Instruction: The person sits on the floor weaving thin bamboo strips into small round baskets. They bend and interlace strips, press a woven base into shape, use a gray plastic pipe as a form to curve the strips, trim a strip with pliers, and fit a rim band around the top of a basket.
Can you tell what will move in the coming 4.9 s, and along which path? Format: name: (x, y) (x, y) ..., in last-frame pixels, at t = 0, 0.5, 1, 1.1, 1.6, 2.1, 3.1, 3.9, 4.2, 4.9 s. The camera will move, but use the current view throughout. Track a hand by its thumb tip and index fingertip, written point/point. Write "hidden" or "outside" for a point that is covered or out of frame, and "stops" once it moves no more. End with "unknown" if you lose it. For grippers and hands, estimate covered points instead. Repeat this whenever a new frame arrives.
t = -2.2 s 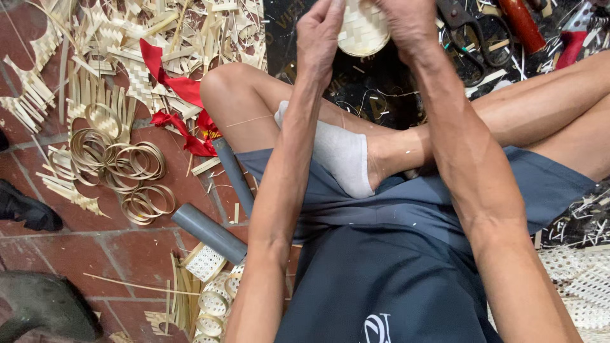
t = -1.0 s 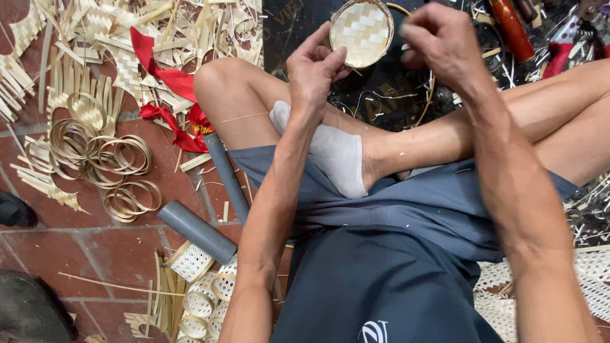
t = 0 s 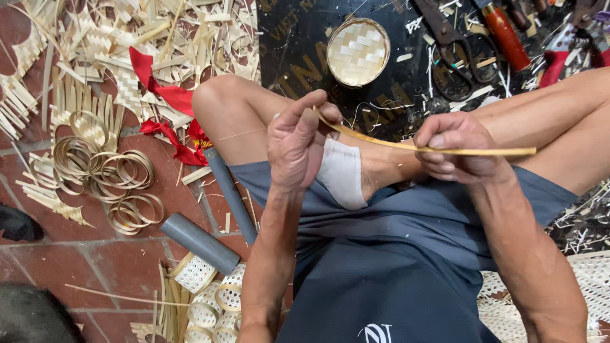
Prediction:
thin bamboo rim strip: (410, 147) (397, 109) (365, 42) (363, 33) (361, 23) (358, 25) (360, 19) (363, 22) (360, 25) (353, 29)
left hand: (305, 114)/(318, 95) (286, 102)/(295, 84) (348, 109)/(355, 98) (346, 107)/(356, 93) (355, 95)/(360, 77) (350, 84)/(349, 84) (352, 88)/(348, 85) (352, 87)/(346, 86) (344, 93)/(351, 84) (346, 84)/(343, 80)
right hand: (436, 143)/(423, 144) (499, 61)/(481, 45) (383, 107)/(385, 90) (384, 104)/(385, 89) (378, 99)/(377, 86) (375, 97)/(375, 83) (361, 71)/(358, 62) (379, 83)/(371, 80) (379, 88)/(374, 83) (356, 84)/(372, 82)

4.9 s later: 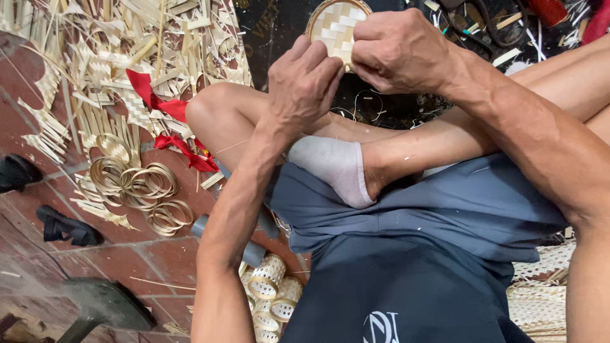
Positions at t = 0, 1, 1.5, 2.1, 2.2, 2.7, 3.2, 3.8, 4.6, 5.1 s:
small woven bamboo basket: (340, 32) (343, 28) (344, 25) (344, 24) (345, 24) (349, 20) (349, 23) (347, 25) (346, 25) (353, 24)
thin bamboo rim strip: (340, 2) outside outside outside outside outside outside outside outside outside
left hand: (342, 69)/(336, 65) (346, 60)/(349, 41) (345, 56)/(351, 39) (351, 56)/(353, 45) (353, 59)/(355, 49) (352, 66)/(358, 61) (351, 63)/(355, 64) (352, 75)/(356, 73) (340, 67)/(340, 58) (346, 55)/(342, 42)
right hand: (354, 66)/(372, 61) (355, 55)/(369, 51) (359, 53)/(374, 52) (369, 58)/(368, 51) (373, 60)/(363, 51) (381, 68)/(375, 61) (372, 65)/(365, 60) (382, 63)/(372, 60) (372, 60)/(370, 55) (376, 47)/(394, 26)

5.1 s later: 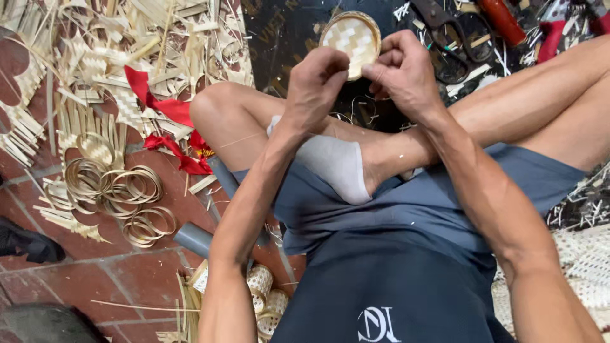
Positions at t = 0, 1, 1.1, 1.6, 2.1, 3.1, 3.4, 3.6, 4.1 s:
small woven bamboo basket: (350, 44) (353, 44) (355, 39) (352, 44) (350, 43) (350, 41) (345, 39) (347, 28) (352, 40)
curved bamboo rim strip: hidden hidden hidden hidden hidden hidden hidden (350, 12) (351, 36)
left hand: (341, 71)/(339, 59) (340, 65)/(338, 52) (350, 73)/(348, 64) (353, 78)/(349, 75) (352, 78)/(351, 75) (350, 80)/(352, 70) (314, 39)/(315, 45) (330, 61)/(313, 16) (327, 68)/(309, 16)
right hand: (367, 67)/(380, 50) (370, 70)/(371, 55) (369, 65)/(370, 56) (363, 71)/(367, 68) (372, 63)/(369, 66) (378, 56)/(371, 54) (381, 23)/(372, 35) (385, 35)/(380, 25) outside

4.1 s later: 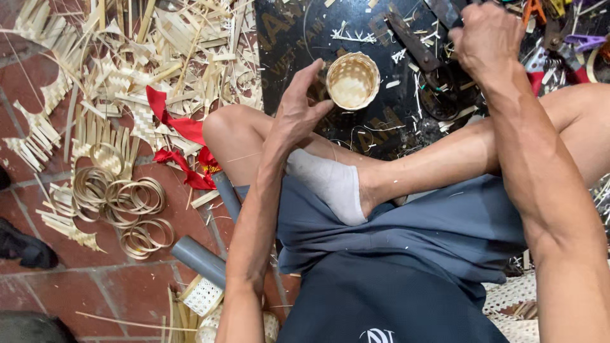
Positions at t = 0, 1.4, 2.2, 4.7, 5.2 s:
small woven bamboo basket: (353, 81) (356, 80) (363, 77) (364, 105) (374, 110)
long narrow gray plastic pipe: (228, 195) (352, 73) (382, 75) (394, 111) (394, 111)
curved bamboo rim strip: (352, 78) hidden hidden (365, 92) (383, 104)
left hand: (329, 104)/(315, 59) (353, 108)/(340, 50) (364, 108)/(344, 49) (353, 145)/(353, 85) (361, 145)/(363, 85)
right hand: (458, 34)/(467, 28) (382, 44)/(373, 44) (404, 44)/(392, 40) (416, 44)/(416, 37) (398, 107)/(399, 97)

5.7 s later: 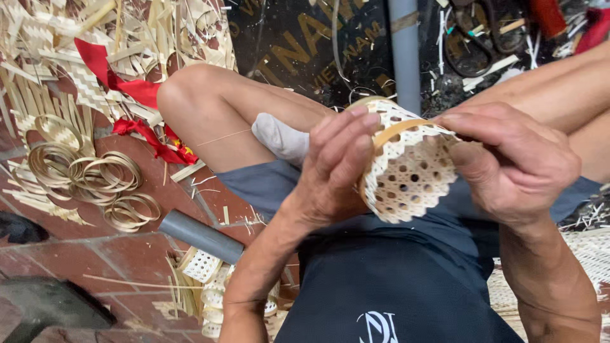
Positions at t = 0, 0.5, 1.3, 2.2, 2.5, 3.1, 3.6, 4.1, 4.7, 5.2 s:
small woven bamboo basket: (405, 160) (463, 244) (451, 257) (414, 257) (396, 205) (385, 186) (388, 193) (358, 122) (334, 24) (334, 24)
curved bamboo rim strip: (418, 129) (453, 234) (448, 244) (413, 273) hidden hidden hidden (557, 217) (483, 103) (415, 118)
left hand: (389, 161)/(367, 136) (456, 240)/(414, 227) (448, 270)/(399, 222) (394, 288)/(390, 192) (388, 198)/(366, 196) (380, 185)/(364, 172) (378, 189)/(373, 185) (368, 151)/(329, 94) (281, 67)/(269, 22) (306, 79)/(308, 58)
right hand: (449, 139)/(452, 114) (537, 207)/(519, 185) (526, 231)/(501, 201) (483, 276)/(489, 243) (438, 249)/(423, 212) (360, 202)/(351, 185) (376, 205)/(366, 189) (556, 232)/(531, 218) (499, 97)/(472, 103) (450, 104)/(457, 77)

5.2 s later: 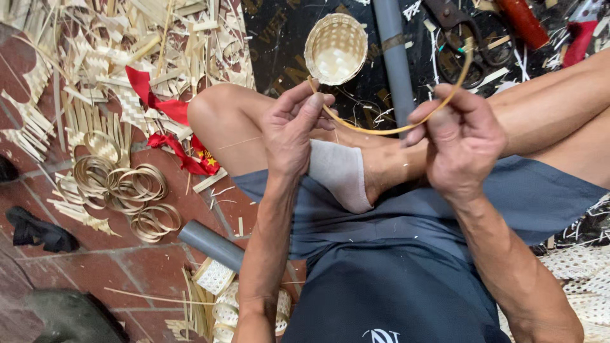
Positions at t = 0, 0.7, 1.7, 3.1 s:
small woven bamboo basket: (335, 50) (335, 50) (332, 65) hidden
curved bamboo rim strip: (410, 128) (390, 67) (365, 55) hidden
left hand: (314, 97)/(316, 81) (301, 69)/(302, 49) (315, 109)/(328, 94) (317, 107)/(327, 95)
right hand: (438, 113)/(443, 91) (402, 58)/(410, 52) (362, 57)/(368, 36) (330, 74)/(327, 61)

